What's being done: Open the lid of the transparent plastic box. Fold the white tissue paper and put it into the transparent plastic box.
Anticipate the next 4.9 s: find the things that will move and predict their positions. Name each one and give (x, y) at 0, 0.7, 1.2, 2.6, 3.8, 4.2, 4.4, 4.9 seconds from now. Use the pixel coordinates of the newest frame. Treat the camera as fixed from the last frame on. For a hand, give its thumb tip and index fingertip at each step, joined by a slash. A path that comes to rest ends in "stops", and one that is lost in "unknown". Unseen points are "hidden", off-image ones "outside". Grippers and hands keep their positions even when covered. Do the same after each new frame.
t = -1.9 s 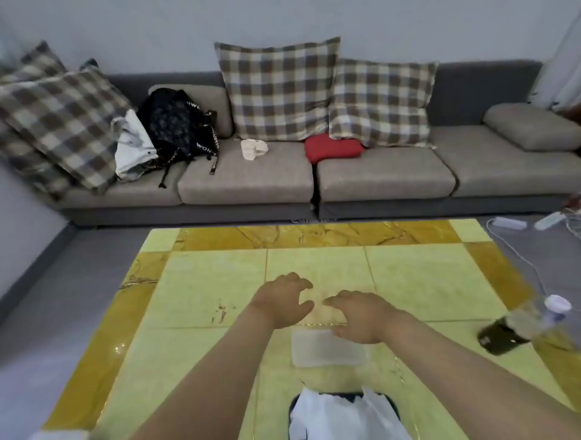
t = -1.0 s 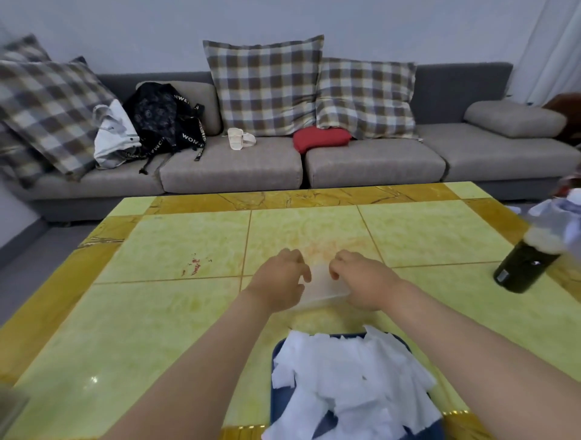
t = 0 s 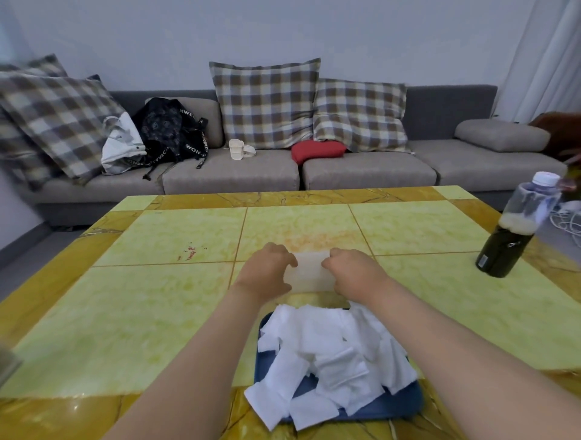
transparent plastic box with hinged lid: (310, 272) (312, 265) (307, 259) (293, 280) stops
white tissue paper: hidden hidden hidden (313, 315) (317, 265) (316, 267) (314, 269) (307, 258)
left hand: (286, 283)/(295, 262) (294, 240)/(281, 237) (292, 254)/(279, 243) (305, 281)/(312, 288) (305, 261)/(313, 262) (300, 261)/(307, 263) (300, 260)/(309, 263) (307, 265)/(308, 254)
right hand: (345, 274)/(335, 273) (336, 253)/(350, 235) (329, 263)/(340, 236) (320, 307)/(313, 302) (318, 254)/(321, 257) (319, 260)/(325, 266) (313, 267)/(326, 270) (313, 247)/(313, 255)

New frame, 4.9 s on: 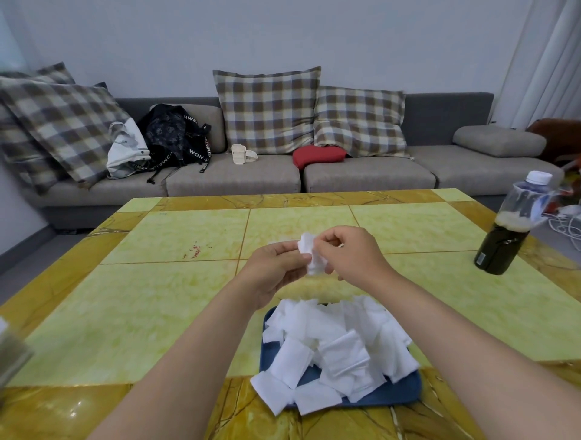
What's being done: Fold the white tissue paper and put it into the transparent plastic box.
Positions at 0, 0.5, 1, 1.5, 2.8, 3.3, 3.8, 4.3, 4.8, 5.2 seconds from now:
white tissue paper: (310, 252) (315, 253) (308, 253) (315, 250) (308, 250) (300, 258) (299, 265) (307, 260) (309, 264) (322, 269)
white tissue paper: hidden hidden hidden hidden hidden hidden (326, 299) (315, 254) (309, 264) (322, 269)
left hand: (311, 258)/(311, 249) (313, 249)/(311, 246) (304, 252)/(309, 245) (310, 261)/(312, 243) (302, 249)/(309, 244) (301, 262)/(299, 255) (294, 259)/(296, 260) (301, 250)/(309, 252) (307, 263)/(306, 261) (315, 258)/(318, 263)
right hand: (316, 241)/(316, 249) (316, 237)/(312, 244) (313, 235)/(310, 244) (306, 248)/(307, 243) (315, 249)/(315, 248) (314, 257)/(321, 255) (324, 296)/(325, 295) (311, 252)/(321, 253) (343, 295)/(344, 295) (356, 327)/(352, 305)

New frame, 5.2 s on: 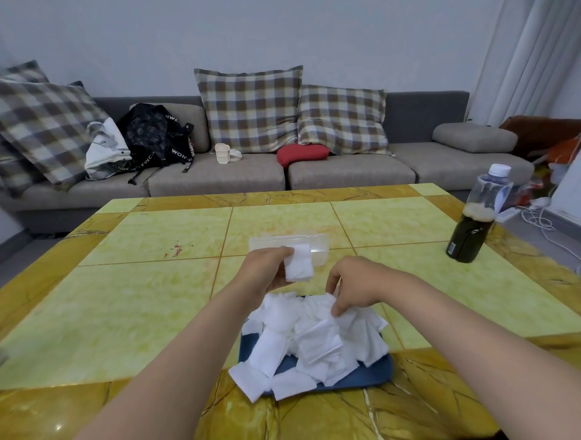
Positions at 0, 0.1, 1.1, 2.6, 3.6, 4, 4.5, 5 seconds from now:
white tissue paper: (299, 262) (297, 263) (284, 244) hidden hidden hidden hidden hidden
white tissue paper: (338, 314) (334, 304) (284, 244) hidden hidden hidden hidden hidden
left hand: (291, 252)/(294, 257) (289, 253)/(292, 257) (281, 244)/(286, 240) (269, 269)/(265, 246) (281, 260)/(283, 247) (307, 271)/(313, 265) (307, 262)/(302, 265) (296, 274)/(299, 275)
right hand: (330, 316)/(327, 295) (328, 301)/(329, 290) (281, 239)/(284, 241) (261, 260)/(272, 274) (315, 255)/(298, 259) (328, 310)/(316, 297) (312, 260)/(313, 251) (315, 257)/(317, 255)

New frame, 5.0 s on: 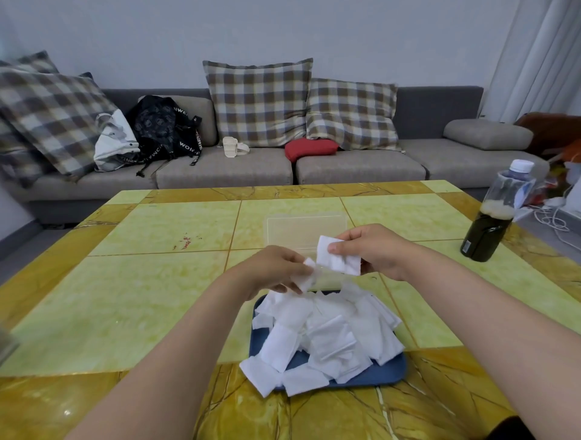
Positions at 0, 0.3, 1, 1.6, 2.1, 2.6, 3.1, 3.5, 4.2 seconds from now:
white tissue paper: (336, 257) (332, 259) (317, 243) (290, 244) (291, 248) (297, 234) (290, 233) (292, 240) (318, 252)
white tissue paper: hidden hidden hidden hidden (317, 259) (317, 243) (312, 244) (314, 231) (319, 252)
left hand: (309, 269)/(311, 270) (322, 244)/(321, 250) (311, 243)/(319, 243) (286, 247)/(287, 245) (285, 247)/(291, 247) (306, 251)/(304, 238) (298, 254)/(296, 241) (285, 239)/(293, 241) (309, 236)/(319, 248)
right hand: (328, 251)/(330, 250) (322, 252)/(323, 250) (319, 247)/(322, 241) (318, 289)/(323, 283) (319, 265)/(318, 266) (321, 226)/(314, 244) (311, 227)/(310, 241) (320, 226)/(314, 227) (318, 245)/(319, 236)

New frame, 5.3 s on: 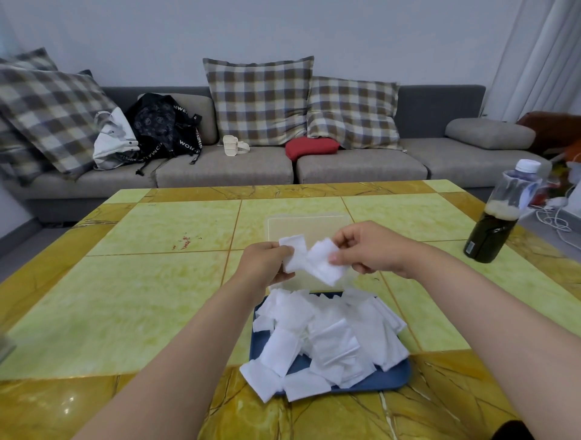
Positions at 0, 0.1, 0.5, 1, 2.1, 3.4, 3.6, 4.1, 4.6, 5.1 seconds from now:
white tissue paper: (293, 252) (297, 253) (299, 250) (302, 246) (294, 232) (282, 274) (282, 274) hidden hidden hidden
white tissue paper: (325, 261) (320, 244) (316, 237) (318, 223) (296, 233) hidden hidden hidden hidden hidden
white tissue paper: hidden hidden hidden hidden hidden hidden hidden (296, 274) (308, 250) (305, 242)
left hand: (290, 252)/(291, 255) (294, 250)/(299, 253) (301, 233)/(312, 238) (293, 237)/(297, 244) (282, 231)/(283, 231) (279, 260)/(285, 253) (278, 254)/(285, 249) (285, 246)/(293, 260) (294, 245)/(295, 245) (283, 246)/(287, 248)
right hand: (331, 261)/(330, 257) (328, 246)/(326, 244) (321, 236)/(325, 236) (323, 220)/(326, 224) (297, 230)/(300, 229) (297, 256)/(291, 262) (293, 271)/(306, 280) (299, 274)/(307, 274) (311, 241)/(311, 245) (313, 227)/(313, 232)

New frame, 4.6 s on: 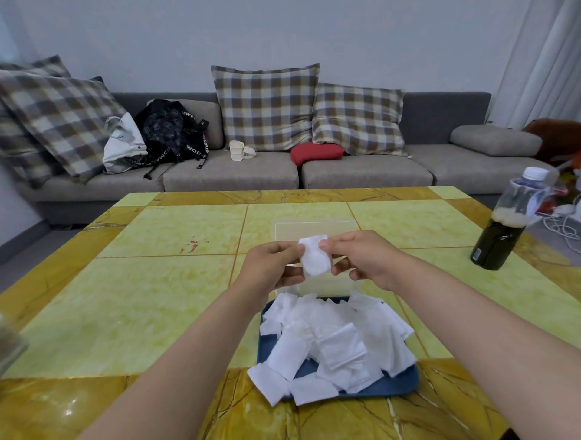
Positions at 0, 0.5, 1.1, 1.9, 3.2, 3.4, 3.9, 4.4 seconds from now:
white tissue paper: (315, 255) (313, 247) (321, 258) (317, 262) (324, 259) (327, 256) (322, 249) (328, 247)
white tissue paper: hidden hidden hidden (358, 295) (332, 253) (335, 250) (338, 225) (329, 245)
left hand: (302, 250)/(303, 250) (291, 250)/(295, 252) (313, 242)/(317, 250) (309, 263)/(310, 257) (320, 251)/(326, 251) (327, 260)/(329, 248) (318, 259)/(319, 248) (322, 248)/(329, 243)
right hand: (318, 246)/(318, 250) (321, 232)/(320, 237) (318, 246)/(320, 244) (360, 279)/(374, 291) (327, 249)/(340, 251) (334, 245)/(343, 249) (342, 224)/(348, 229) (332, 242)/(337, 241)

